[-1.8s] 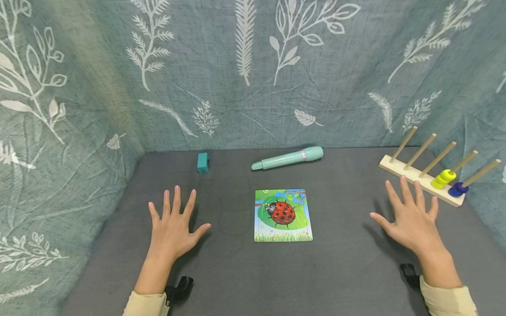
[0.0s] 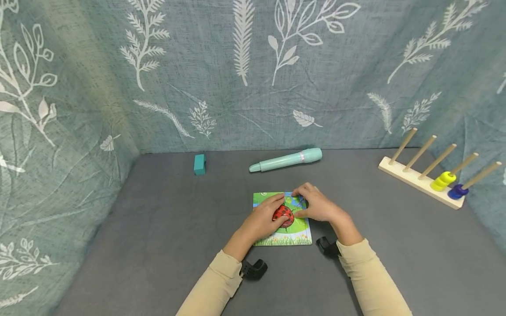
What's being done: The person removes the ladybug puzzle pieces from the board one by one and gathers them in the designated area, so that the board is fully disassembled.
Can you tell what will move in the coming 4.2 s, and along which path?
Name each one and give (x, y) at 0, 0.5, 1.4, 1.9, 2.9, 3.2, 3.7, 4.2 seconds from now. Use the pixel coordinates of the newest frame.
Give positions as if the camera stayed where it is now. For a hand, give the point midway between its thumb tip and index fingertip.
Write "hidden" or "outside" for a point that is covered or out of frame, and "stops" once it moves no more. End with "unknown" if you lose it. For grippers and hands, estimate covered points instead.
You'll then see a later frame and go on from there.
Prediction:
blue and green corner puzzle piece: (297, 201) (298, 198) (298, 199) (297, 200) (366, 187) (381, 191) stops
right hand: (282, 204) (283, 203) (282, 203) (284, 202) (349, 187) (364, 190) (366, 190) (360, 182)

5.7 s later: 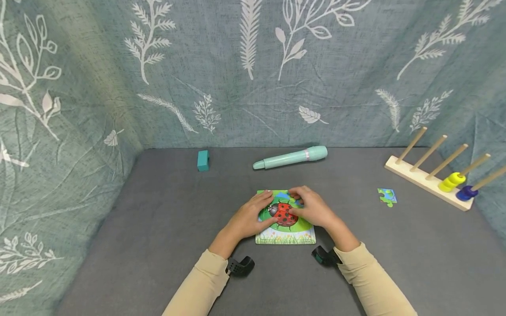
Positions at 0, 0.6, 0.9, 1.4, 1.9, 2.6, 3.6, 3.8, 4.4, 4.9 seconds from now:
blue, green and red edge puzzle piece: (283, 198) (284, 198) (283, 196) (283, 195) (283, 195) (314, 191) (360, 192) (359, 191) stops
right hand: (277, 199) (276, 200) (276, 198) (276, 196) (276, 196) (306, 190) (351, 191) (351, 190) (332, 187) (287, 197)

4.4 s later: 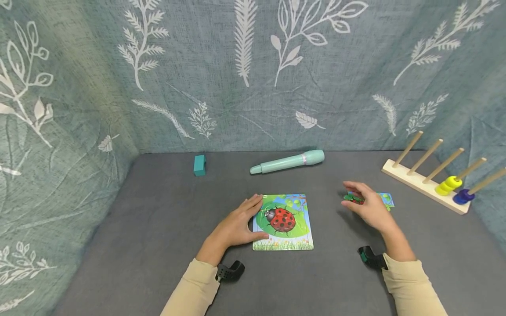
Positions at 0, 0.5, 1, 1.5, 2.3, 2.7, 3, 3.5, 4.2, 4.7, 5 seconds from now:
green corner puzzle piece with antennae: (266, 202) (266, 202) (266, 202) (266, 202) (266, 200) (267, 200) (272, 197) (310, 189) (331, 188) stops
right hand: (329, 192) (285, 202) (260, 209) (259, 205) (260, 200) (259, 200) (265, 195) (302, 186) (324, 184) (309, 198) (293, 208)

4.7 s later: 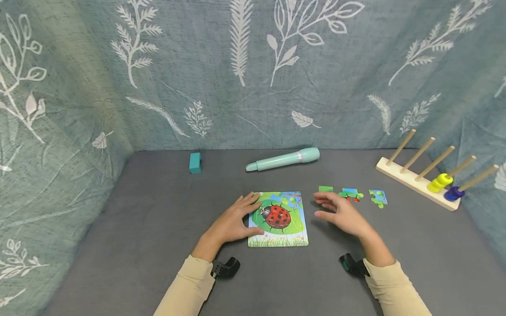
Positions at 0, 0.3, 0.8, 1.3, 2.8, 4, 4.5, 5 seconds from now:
red and lime green edge puzzle piece: (292, 217) (292, 217) (292, 217) (292, 217) (301, 211) (384, 220) stops
left hand: (252, 215) (257, 214) (271, 221) stops
right hand: (302, 202) (286, 212) (283, 215) (283, 216) (292, 208) (372, 216) (371, 217) (374, 211)

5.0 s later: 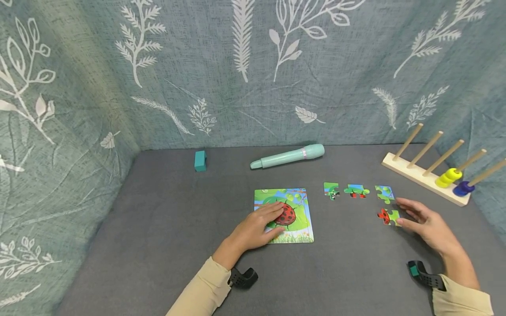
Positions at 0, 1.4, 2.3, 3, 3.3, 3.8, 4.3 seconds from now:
red black-spotted puzzle piece: (284, 216) (282, 213) (282, 213) (283, 211) (302, 204) (352, 204) (364, 213)
right hand: (380, 207) (274, 210) (275, 213) (276, 209) (293, 203) (341, 202) (352, 211)

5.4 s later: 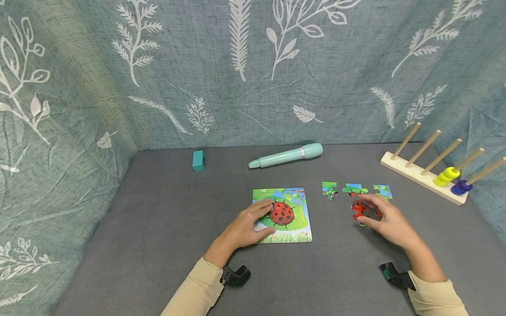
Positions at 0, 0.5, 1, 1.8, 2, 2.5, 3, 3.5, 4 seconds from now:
puzzle piece with ladybug head: hidden (265, 214) (265, 214) (265, 213) (265, 212) (269, 213) (305, 201) (334, 206) (335, 209)
left hand: (263, 215) (253, 210) stops
right hand: (342, 206) (303, 209) (262, 211) (257, 213) (257, 212) (260, 210) (297, 201) (323, 206) (323, 207)

